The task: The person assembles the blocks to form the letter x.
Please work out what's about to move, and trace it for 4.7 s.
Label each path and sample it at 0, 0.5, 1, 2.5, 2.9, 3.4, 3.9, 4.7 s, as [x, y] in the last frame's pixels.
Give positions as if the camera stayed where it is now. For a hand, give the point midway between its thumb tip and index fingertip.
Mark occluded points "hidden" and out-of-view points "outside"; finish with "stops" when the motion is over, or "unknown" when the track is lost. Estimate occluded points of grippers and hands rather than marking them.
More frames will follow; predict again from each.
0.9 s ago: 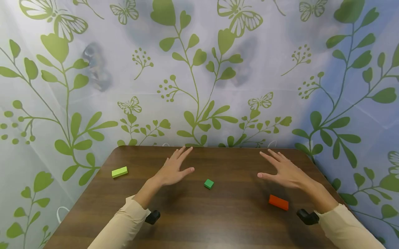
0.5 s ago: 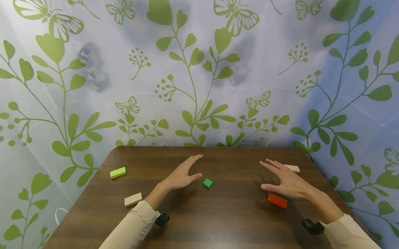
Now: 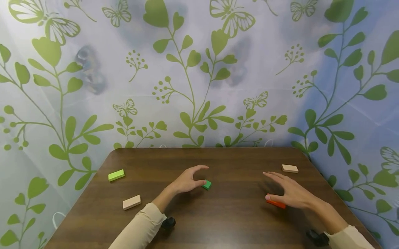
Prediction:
orange rectangular block: [276, 203] [276, 203] [275, 200] [259, 189] [250, 187] [241, 187] [233, 188] [223, 191]
left hand: [211, 175] [210, 181] [212, 184] stops
right hand: [268, 185] [274, 194] [276, 200] [261, 191] [252, 189] [244, 189] [235, 190] [226, 192]

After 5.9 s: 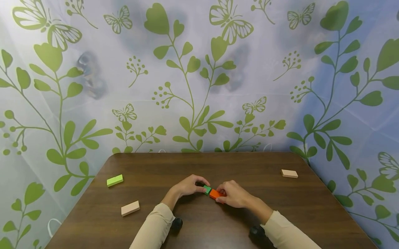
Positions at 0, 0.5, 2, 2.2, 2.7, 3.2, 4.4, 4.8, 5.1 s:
left hand: [211, 190] [211, 190] [212, 186] [211, 183] [193, 172] [168, 175] [137, 205] stops
right hand: [219, 198] [217, 198] [217, 194] [219, 192] [216, 188] [210, 188] [209, 192] stops

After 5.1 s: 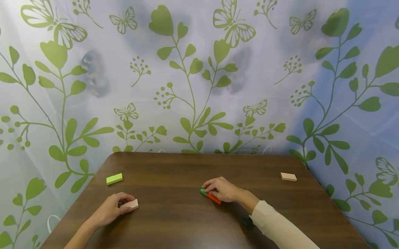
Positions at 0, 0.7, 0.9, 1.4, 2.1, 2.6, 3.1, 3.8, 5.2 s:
beige wooden block: [130, 205] [136, 201] [139, 199] [141, 200] [148, 198] [151, 198] [157, 196] [165, 196] [187, 200]
left hand: [136, 206] [142, 201] [144, 199] [147, 200] [153, 198] [157, 197] [162, 196] [170, 196] [192, 201]

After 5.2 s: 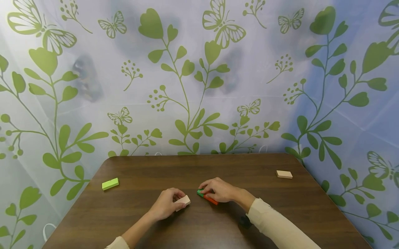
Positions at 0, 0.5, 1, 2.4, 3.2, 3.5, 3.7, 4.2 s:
beige wooden block: [182, 202] [185, 202] [189, 202] [196, 199] [197, 198] [197, 198] [197, 198] [197, 201]
left hand: [188, 203] [190, 203] [194, 203] [201, 200] [202, 200] [202, 200] [202, 200] [202, 195]

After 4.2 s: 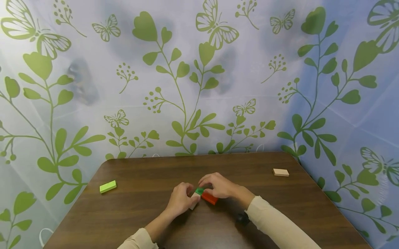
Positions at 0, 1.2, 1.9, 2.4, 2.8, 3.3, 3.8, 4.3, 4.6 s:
right hand: [204, 191] [229, 172] [244, 167] [256, 164] [266, 164] [274, 168] [279, 171] stops

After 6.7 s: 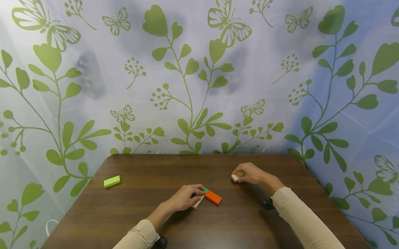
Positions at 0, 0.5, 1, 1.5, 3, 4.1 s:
beige wooden block: [236, 177] [225, 178] [217, 180] [211, 182] stops
right hand: [237, 178] [227, 180] [219, 183] [213, 184] [208, 187] [213, 180]

